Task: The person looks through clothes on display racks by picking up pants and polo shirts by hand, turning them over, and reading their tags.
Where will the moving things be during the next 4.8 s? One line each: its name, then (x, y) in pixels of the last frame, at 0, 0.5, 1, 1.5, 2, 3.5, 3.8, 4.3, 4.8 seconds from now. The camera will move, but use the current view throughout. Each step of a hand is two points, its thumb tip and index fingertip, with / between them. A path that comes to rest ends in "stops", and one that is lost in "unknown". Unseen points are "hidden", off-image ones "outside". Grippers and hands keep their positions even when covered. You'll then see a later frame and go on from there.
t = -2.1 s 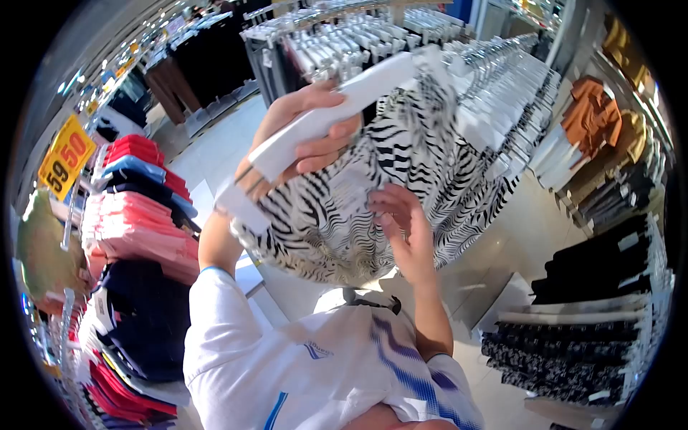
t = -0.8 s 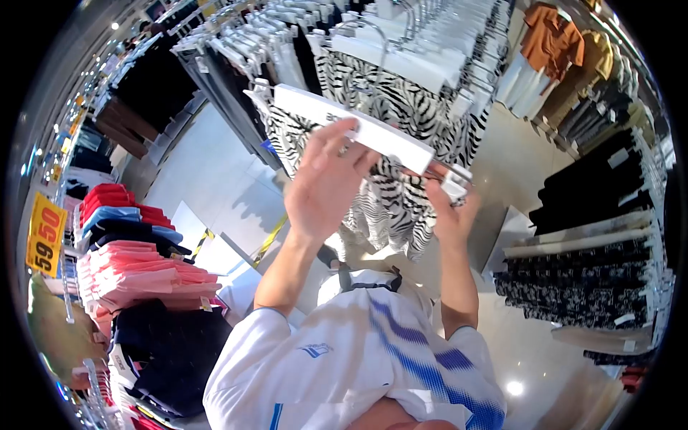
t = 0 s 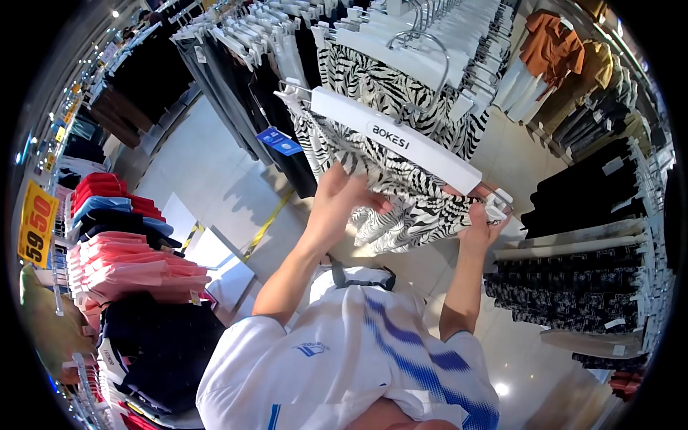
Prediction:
zebra-print pants on white clip hanger: (392, 188) (357, 187) (310, 204) (309, 204) (296, 201) (386, 199) (387, 200) (384, 195) (378, 194)
left hand: (363, 171)/(374, 169) (289, 184)/(326, 163) (264, 179)/(278, 152) (285, 177)/(304, 156) (256, 167)/(275, 145) (373, 192)/(370, 172) (348, 195)/(336, 193) (330, 186)/(318, 187) (319, 185)/(300, 191)
right hand: (473, 204)/(474, 182) (350, 263)/(357, 242) (372, 238)/(382, 222) (345, 193)/(357, 207) (368, 167)/(360, 186) (400, 168)/(393, 160) (411, 163)/(412, 156) (433, 175)/(443, 160) (433, 190)/(448, 165)

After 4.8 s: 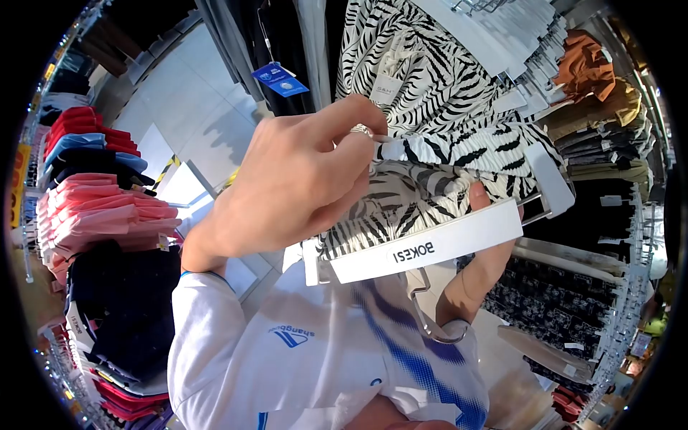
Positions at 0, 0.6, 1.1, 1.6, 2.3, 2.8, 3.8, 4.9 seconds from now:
zebra-print pants on white clip hanger: (414, 183) (414, 167) (404, 174) (415, 176) (405, 192) (395, 200) (385, 200) (427, 179)
left hand: (347, 159)/(322, 168) (404, 142)/(383, 149) (384, 167)/(398, 153) (404, 182)/(405, 170) (394, 188)/(400, 167) (409, 162)/(399, 168) (407, 169)/(398, 179) (410, 246)/(416, 213)
right hand: (468, 188)/(489, 163) (419, 168)/(400, 166) (455, 164)/(432, 160) (463, 169)/(446, 166) (457, 153)/(432, 143) (470, 172)/(450, 148) (463, 162)/(434, 147) (468, 169)/(439, 153)

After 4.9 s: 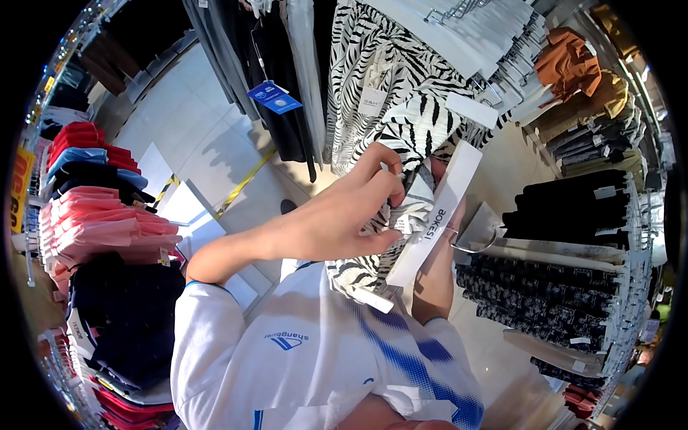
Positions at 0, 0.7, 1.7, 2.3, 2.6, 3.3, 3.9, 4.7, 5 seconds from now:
zebra-print pants on white clip hanger: (409, 177) (407, 182) (385, 187) (379, 181) (379, 194) (373, 235) (379, 227) (430, 154) (374, 169)
left hand: (394, 237)/(396, 204) (392, 228)/(392, 200) (361, 184)/(368, 161) (353, 185)/(358, 161) (361, 166)/(361, 144) (367, 225)/(375, 203) (365, 203)/(355, 177) (395, 76)/(375, 49) (306, 173)/(287, 145)
right hand: (449, 167)/(422, 155) (448, 156)/(420, 146) (433, 153)/(411, 143) (405, 152)/(394, 147) (387, 165)/(375, 161) (360, 198)/(347, 190) (382, 204)/(374, 179) (506, 164)/(509, 140) (426, 245)/(433, 217)

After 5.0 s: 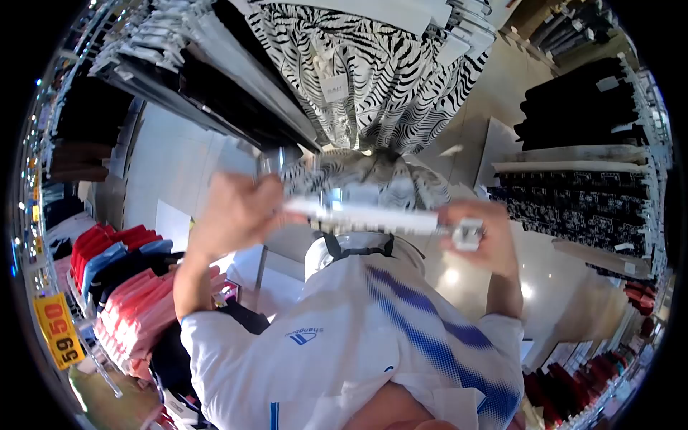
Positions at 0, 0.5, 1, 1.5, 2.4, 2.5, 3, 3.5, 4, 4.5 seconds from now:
zebra-print pants on white clip hanger: (360, 188) (352, 224) (349, 229) (348, 226) (356, 105) (354, 100) (366, 93) (360, 95) stops
left hand: (298, 221)/(268, 204) (297, 271)/(283, 256) (318, 260)/(294, 248) (313, 258)/(298, 248) (303, 19)/(274, 2) (306, 17)/(274, 8) (313, 22)/outside (286, 89)/(274, 72) (317, 218)/(310, 219) (287, 244)/(282, 246)
right hand: (437, 244)/(435, 216) (403, 281)/(394, 260) (405, 264)/(399, 248) (401, 260)/(396, 246) (478, 50)/(474, 37) (467, 51)/(465, 39) (449, 76)/(459, 53) (404, 149)/(409, 135) (398, 167)/(409, 174) (402, 166)/(407, 170)

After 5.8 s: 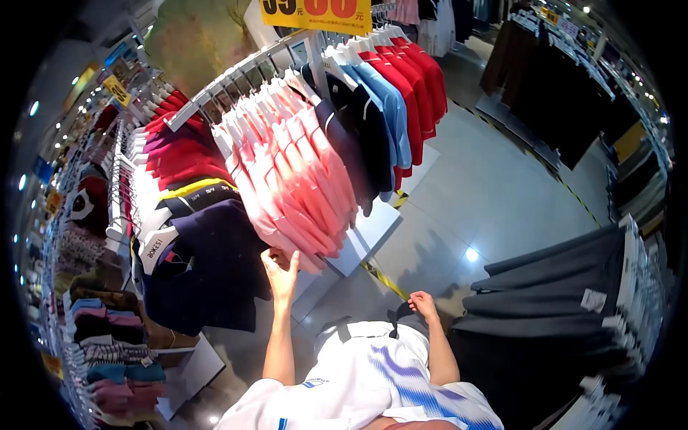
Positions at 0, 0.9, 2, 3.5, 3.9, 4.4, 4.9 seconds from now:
navy polo shirt on white hanger: (371, 140) (371, 140) (364, 133) (418, 189) (399, 195) stops
left hand: (296, 253)/(277, 248) (374, 221)/(364, 229) (406, 194)/(401, 197) (408, 147)/(397, 144) (385, 163)/(370, 153) (387, 152)/(370, 148) (388, 156)/(371, 149)
right hand: (412, 294)/(411, 295) (402, 162)/(400, 155) (368, 90)/(366, 83) (474, 118)/(456, 99) (454, 117)/(442, 101) (431, 100)/(422, 109) (432, 125)/(417, 129)

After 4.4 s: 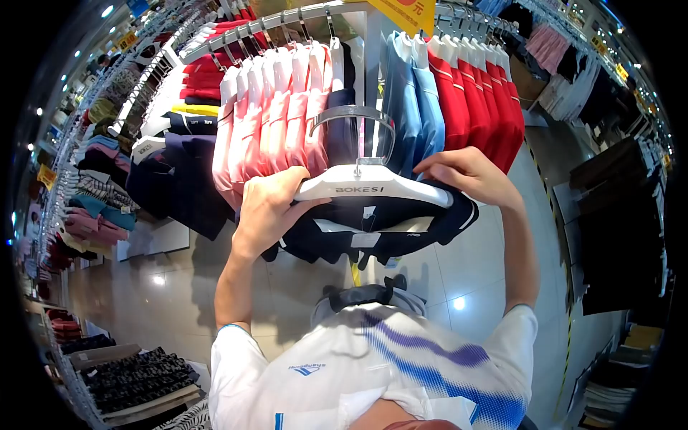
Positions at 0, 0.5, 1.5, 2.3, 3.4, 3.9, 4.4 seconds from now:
navy polo shirt on white hanger: (363, 228) (362, 235) (340, 197) (345, 186) (346, 198) (350, 202) (352, 202)
left hand: (326, 197)/(305, 184) (322, 203)/(305, 185) (300, 160)/(280, 140) (314, 153)/(301, 134) (319, 168)/(305, 151) (325, 172)/(312, 151) (329, 172)/(315, 155)
right hand: (436, 168)/(425, 170) (417, 197)/(400, 189) (367, 219)/(372, 205) (382, 218)/(376, 216) (387, 216)/(390, 213) (389, 218)/(391, 222) (394, 215)/(392, 219)

